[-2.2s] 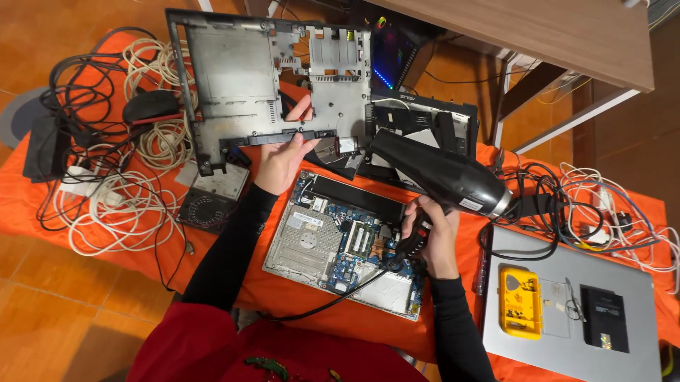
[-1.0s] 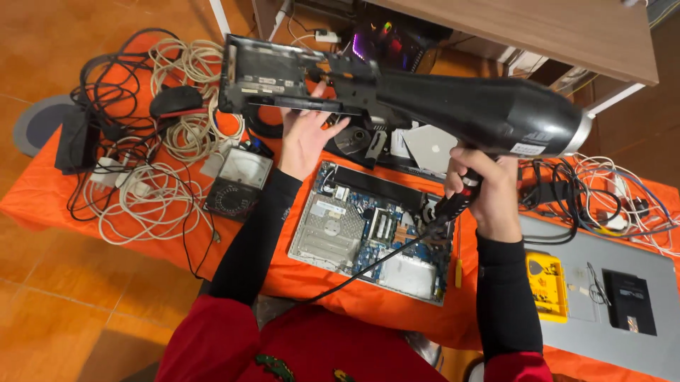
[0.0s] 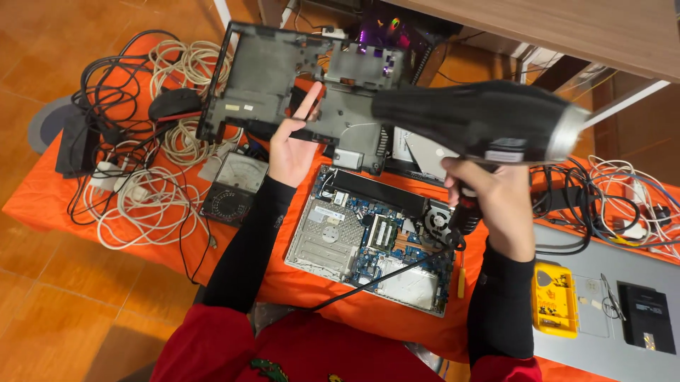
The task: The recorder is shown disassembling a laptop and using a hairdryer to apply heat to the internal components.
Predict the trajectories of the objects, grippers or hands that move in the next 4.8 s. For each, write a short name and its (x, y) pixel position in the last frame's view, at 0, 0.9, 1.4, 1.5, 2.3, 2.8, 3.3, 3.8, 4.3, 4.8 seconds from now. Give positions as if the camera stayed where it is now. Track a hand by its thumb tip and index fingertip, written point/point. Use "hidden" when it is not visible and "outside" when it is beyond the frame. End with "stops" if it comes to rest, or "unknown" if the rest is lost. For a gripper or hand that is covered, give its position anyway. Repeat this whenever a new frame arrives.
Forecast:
laptop bottom cover with silver inside: (304, 93) (284, 93) (307, 108) (311, 107) (296, 103) (295, 105) (297, 104) (289, 103) (296, 109) (302, 108)
black hair dryer: (487, 124) (462, 136) (471, 135) (472, 134) (462, 140) (472, 137) (457, 136) (459, 134) (452, 140) (439, 120)
left hand: (300, 122)/(320, 87) (265, 111)/(311, 96) (244, 124)/(311, 124) (246, 123)/(311, 127) (236, 125)/(274, 106) (236, 126)/(301, 122) (240, 125)/(303, 129) (238, 124)/(296, 126) (243, 134)/(297, 146) (254, 135)/(296, 138)
right hand: (452, 164)/(454, 160) (430, 172)/(437, 148) (437, 171)/(444, 151) (436, 173)/(443, 151) (430, 176)/(437, 152) (439, 169)/(447, 150) (428, 169)/(435, 148) (427, 169)/(435, 153) (423, 174)/(432, 153) (398, 154)/(409, 145)

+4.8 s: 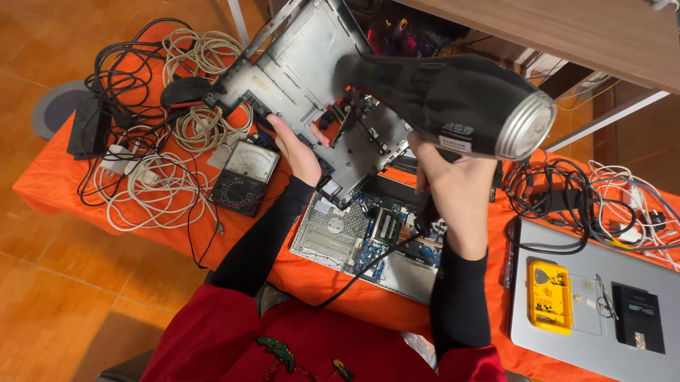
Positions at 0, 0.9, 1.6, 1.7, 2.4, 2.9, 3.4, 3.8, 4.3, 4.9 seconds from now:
laptop bottom cover with silver inside: (317, 93) (309, 89) (305, 84) (303, 81) (294, 84) (292, 83) (300, 88) (301, 89) (293, 85) (293, 88)
black hair dryer: (457, 104) (451, 77) (387, 91) (366, 102) (389, 101) (400, 99) (457, 82) (459, 81) (435, 83) (431, 96)
left hand: (269, 118)/(309, 124) (264, 125)/(308, 134) (277, 127)/(304, 142) (280, 127)/(310, 131) (261, 122)/(300, 122) (248, 125)/(297, 128) (255, 128)/(305, 136) (257, 130)/(307, 140) (251, 127)/(302, 132) (243, 121)/(284, 111)
right hand: (415, 137)/(425, 129) (400, 112)/(406, 108) (348, 133)/(350, 136) (335, 147)/(335, 146) (353, 147)/(359, 145) (367, 147)/(373, 138) (403, 115)/(423, 101) (402, 116)/(417, 102) (385, 120)/(395, 111) (387, 131)/(396, 124)

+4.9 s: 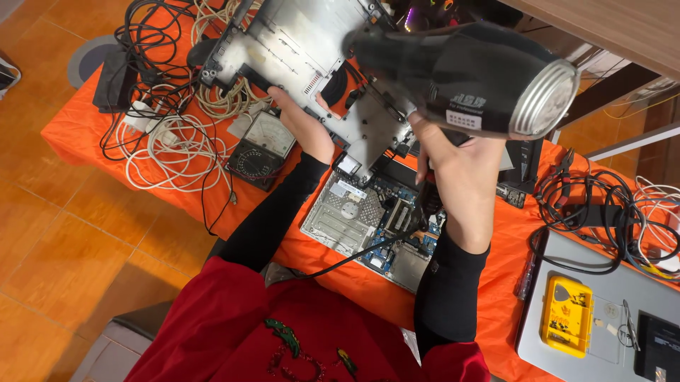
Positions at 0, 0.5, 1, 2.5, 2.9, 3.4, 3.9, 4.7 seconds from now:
black hair dryer: (470, 81) (415, 91) (418, 127) (467, 129) (481, 127) (489, 127) stops
left hand: (266, 94)/(309, 88) (267, 89)/(277, 79) (261, 86)/(285, 67) (265, 96)/(271, 77) (264, 96)/(277, 76) (265, 96)/(278, 76) (264, 96)/(280, 74) (259, 93)/(298, 98)
right hand: (415, 117)/(427, 109) (375, 137)/(382, 126) (386, 169)/(391, 157) (435, 165)/(442, 143) (441, 163)/(443, 146) (443, 162)/(444, 148) (440, 162)/(443, 146) (447, 158)/(452, 145)

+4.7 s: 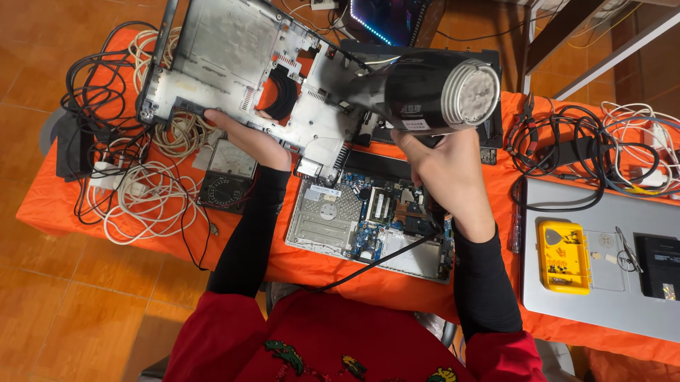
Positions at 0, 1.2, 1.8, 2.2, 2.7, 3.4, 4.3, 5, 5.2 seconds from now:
laptop bottom cover with silver inside: (259, 76) (246, 73) (246, 71) (250, 75) (255, 70) (253, 74) (260, 79) (257, 82) (254, 77)
black hair dryer: (427, 93) (352, 146) (362, 155) (406, 114) (386, 122) (443, 90) (439, 92) (426, 102) (428, 100)
left hand: (208, 117)/(250, 111) (193, 119)/(206, 99) (193, 120)/(206, 99) (197, 118)/(208, 95) (205, 118)/(224, 91) (207, 120)/(211, 101) (205, 124)/(250, 117) (218, 132)/(256, 119) (212, 133)/(257, 129)
right hand: (397, 136)/(400, 122) (357, 187)/(350, 159) (368, 194)/(358, 165) (385, 159)/(384, 129) (364, 161)/(365, 132) (408, 132)/(412, 122) (403, 133)/(409, 118) (381, 142)/(387, 128) (382, 142)/(387, 134)

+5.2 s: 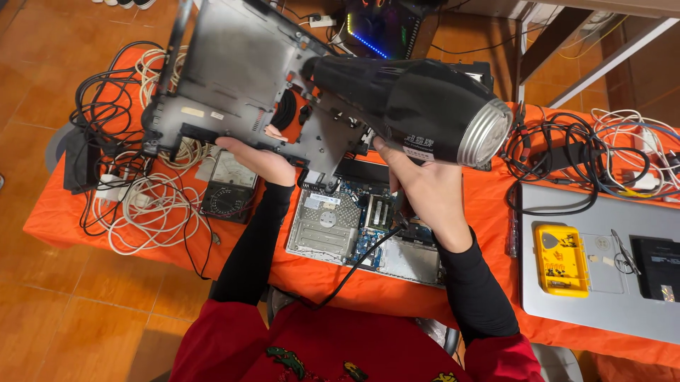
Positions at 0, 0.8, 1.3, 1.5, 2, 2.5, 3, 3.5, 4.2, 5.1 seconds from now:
laptop bottom cover with silver inside: (258, 90) (297, 96) (336, 75) (342, 81) (359, 96) (373, 110) (375, 114) (375, 119) (380, 121) (361, 111)
black hair dryer: (423, 108) (444, 99) (465, 91) (456, 92) (469, 84) (496, 86) (455, 93) (458, 94) (449, 98) (428, 110)
left hand: (218, 143)/(261, 139) (249, 109)/(283, 100) (318, 122)/(329, 107) (329, 132)/(346, 117) (346, 147)/(362, 137) (354, 161)/(371, 168) (360, 166)/(373, 172) (364, 173)/(375, 179) (368, 179)/(381, 178) (349, 161)/(361, 152)
right hand: (381, 148)/(385, 140) (402, 133)/(405, 132) (417, 126)/(423, 120) (412, 127)/(418, 123) (423, 120)/(434, 111) (445, 124)/(454, 118) (410, 132)/(416, 130) (414, 131)/(418, 132) (403, 135)/(407, 133) (387, 152)/(389, 143)

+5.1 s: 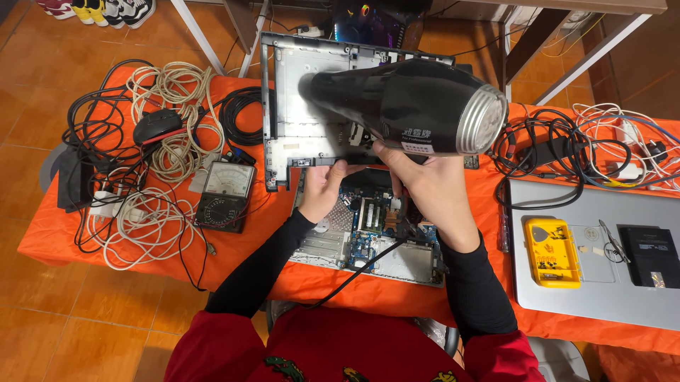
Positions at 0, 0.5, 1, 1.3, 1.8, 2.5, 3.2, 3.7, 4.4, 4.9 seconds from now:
laptop bottom cover with silver inside: (353, 111) (348, 111) (348, 110) (349, 106) (338, 102) (300, 93) (327, 101) (329, 104) (296, 93) (272, 94)
black hair dryer: (416, 106) (400, 112) (396, 117) (408, 111) (362, 145) (388, 129) (439, 93) (468, 78) (449, 87) (397, 114)
left hand: (343, 161)/(355, 151) (344, 161)/(356, 153) (345, 161)/(354, 151) (343, 158)/(354, 149) (337, 172)/(338, 160) (317, 144)/(324, 138) (334, 157)/(340, 143) (334, 157)/(340, 140) (313, 145)/(318, 125) (300, 143)/(306, 134)
right hand: (379, 149)/(380, 140) (373, 157)/(373, 149) (370, 162)/(372, 153) (377, 154)/(378, 142) (347, 196)/(345, 179) (370, 175)/(367, 154) (394, 133)/(403, 121) (419, 116)/(432, 107) (410, 129)/(420, 117) (373, 159)/(377, 146)

